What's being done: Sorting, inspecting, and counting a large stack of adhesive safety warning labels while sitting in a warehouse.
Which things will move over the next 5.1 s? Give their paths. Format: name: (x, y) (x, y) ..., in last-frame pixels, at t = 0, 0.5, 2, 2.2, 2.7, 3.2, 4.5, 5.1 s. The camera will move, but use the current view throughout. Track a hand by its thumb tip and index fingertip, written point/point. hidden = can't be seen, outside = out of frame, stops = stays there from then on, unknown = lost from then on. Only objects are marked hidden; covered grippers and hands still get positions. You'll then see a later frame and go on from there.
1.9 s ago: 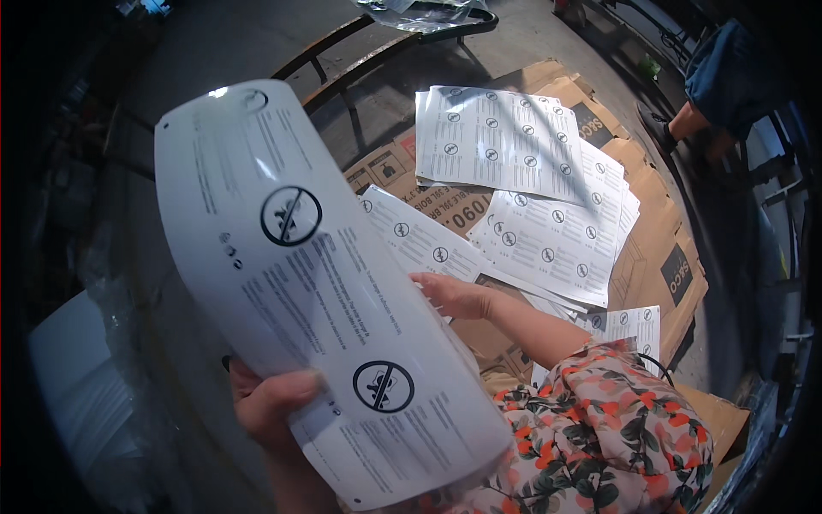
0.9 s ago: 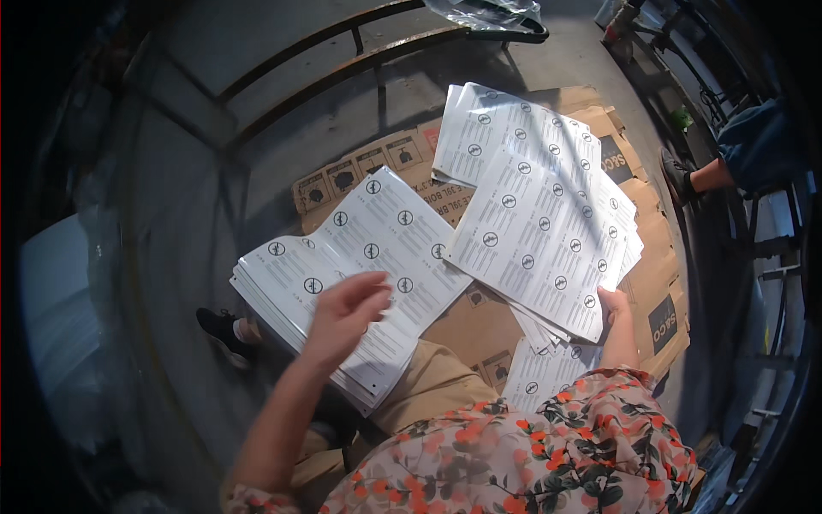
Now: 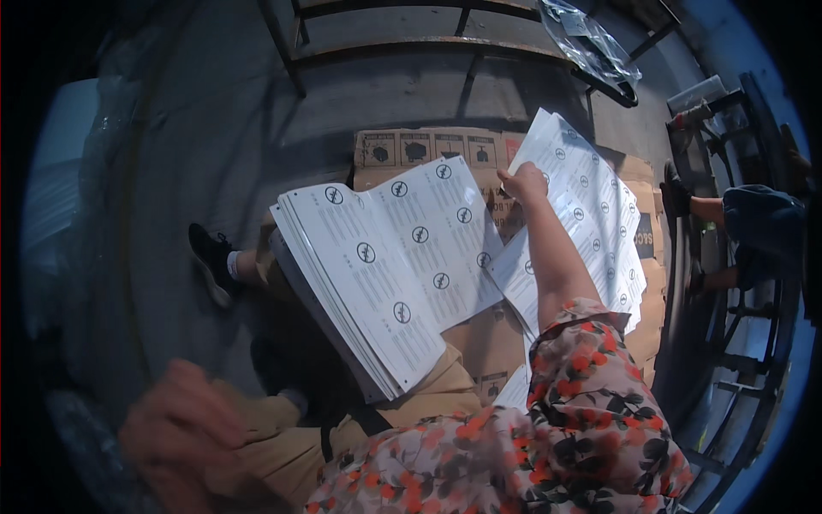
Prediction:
batch of yellow-backed warning label sheets: (565, 173) (561, 170) (397, 179) (386, 229) (322, 272) (316, 278) (316, 299) (323, 298)
left hand: outside/(239, 484) (148, 361)/(187, 360) (412, 202)/(405, 201) (375, 249)/(377, 241) (376, 273)/(374, 250) (378, 277)/(375, 248) (377, 274)/(374, 250) (377, 289)/(371, 248)
right hand: (501, 174)/(524, 176) (518, 179)/(528, 181) (425, 286)/(420, 276) (407, 334)/(400, 317) (390, 312)/(398, 262) (405, 311)/(399, 266) (415, 309)/(407, 295) (415, 319)/(405, 306)

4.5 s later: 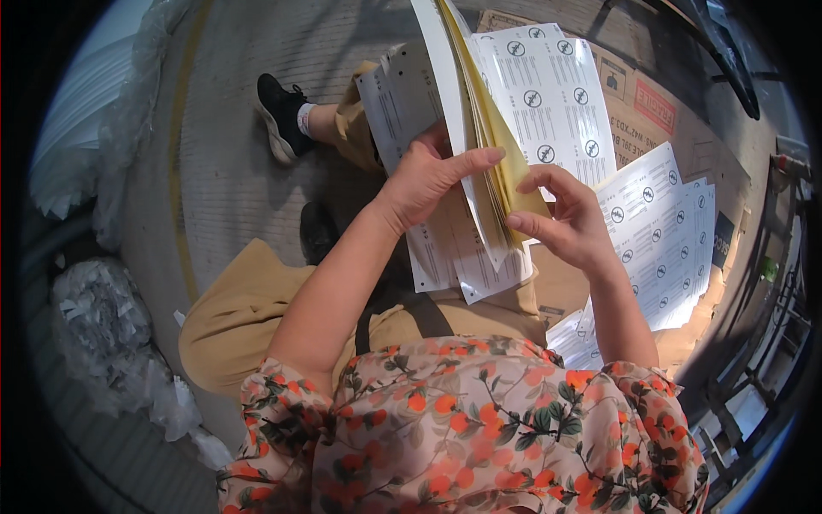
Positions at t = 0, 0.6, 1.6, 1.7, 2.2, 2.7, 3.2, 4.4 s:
left hand: (498, 154)/(493, 128) (491, 171)/(490, 125) stops
right hand: (523, 210)/(518, 191) (520, 221)/(514, 202) (525, 214)/(527, 209) (528, 213)/(529, 207) (510, 246)/(513, 220) (534, 217)/(525, 200) (511, 250)/(518, 217) (506, 251)/(514, 220)

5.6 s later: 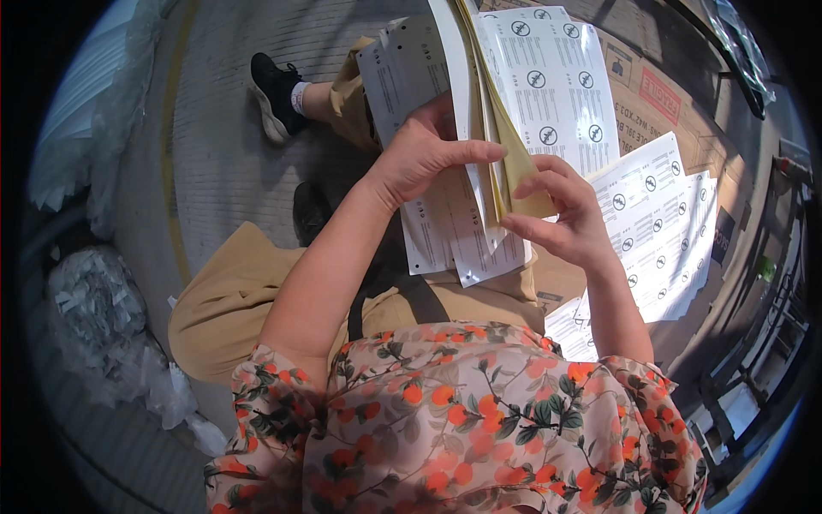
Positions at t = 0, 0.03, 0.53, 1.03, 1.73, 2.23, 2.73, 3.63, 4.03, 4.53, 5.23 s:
batch of yellow-backed warning label sheets: (511, 113) (510, 113) (510, 116) (505, 99) (507, 60) (529, 65) (531, 60) (549, 64) (607, 70) (785, 170) hidden
left hand: (500, 156)/(493, 101) (500, 156)/(493, 100) (498, 152)/(492, 103) (505, 149)/(496, 112) (493, 121)/(487, 153) (515, 126)/(505, 135) (488, 132)/(486, 129) (469, 110)/(472, 137) (505, 123)/(494, 105) (558, 113)/(554, 76) (456, 17)/outside
right hand: (519, 213)/(517, 197) (520, 212)/(517, 196) (538, 185)/(539, 194) (553, 190)/(534, 175) (552, 188)/(556, 191) (553, 181)/(558, 193) (567, 165)/(563, 154) (548, 179)/(554, 192) (499, 216)/(501, 185) (584, 144)/(582, 135) (629, 194)/(624, 160)

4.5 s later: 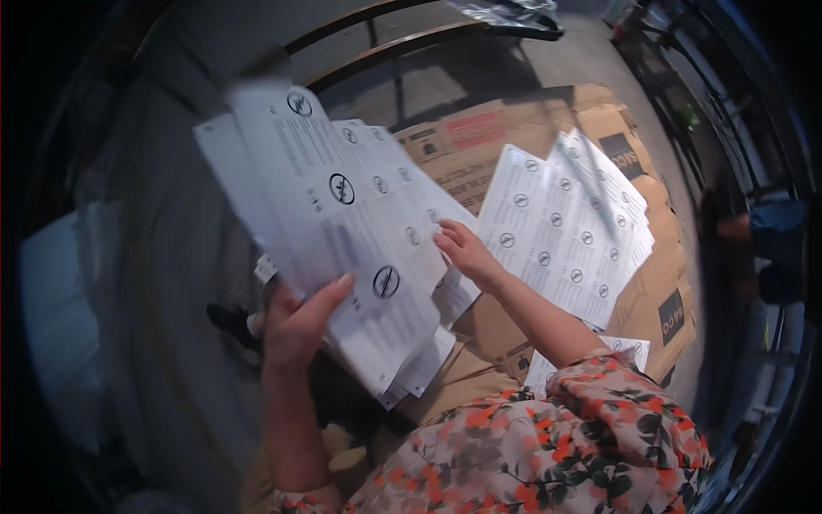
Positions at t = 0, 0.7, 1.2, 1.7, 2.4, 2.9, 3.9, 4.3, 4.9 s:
batch of yellow-backed warning label sheets: (353, 231) (410, 246) (519, 147) (520, 167) (516, 173) stops
left hand: (345, 278)/(337, 251) (252, 298)/(264, 243) (396, 171)/(383, 144) (177, 348)/(170, 322) unknown
right hand: (436, 237)/(441, 225) (485, 242)/(468, 221) (593, 184)/(591, 172) (579, 210)/(593, 211) (392, 209)/(393, 187) (398, 230)/(397, 209) (399, 231)/(398, 209) (399, 240)/(398, 215) (380, 241)/(383, 223)

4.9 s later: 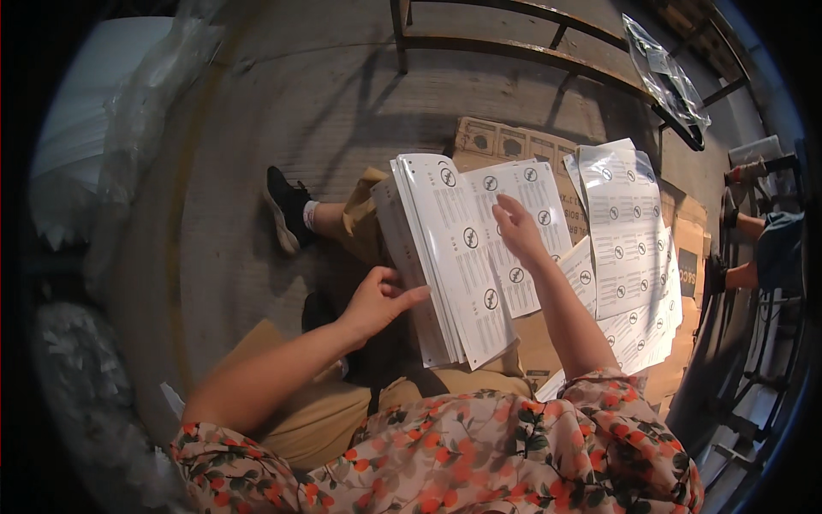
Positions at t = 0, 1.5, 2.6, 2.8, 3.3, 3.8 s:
left hand: (422, 292)/(398, 279) (440, 268)/(435, 255) stops

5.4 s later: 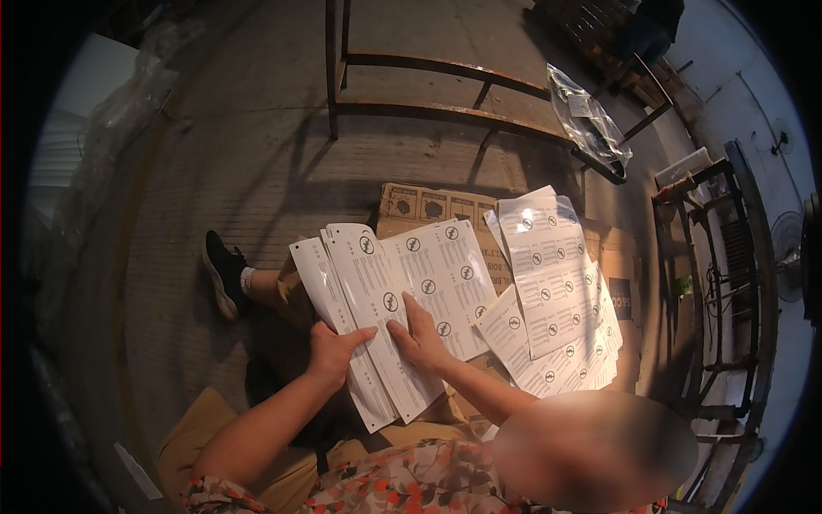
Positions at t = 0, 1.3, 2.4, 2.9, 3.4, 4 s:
right hand: (392, 325)/(408, 295) (384, 338)/(388, 306) (403, 379)/(408, 328) (422, 365)/(413, 346) (434, 349)/(427, 341) (411, 381)/(421, 362)

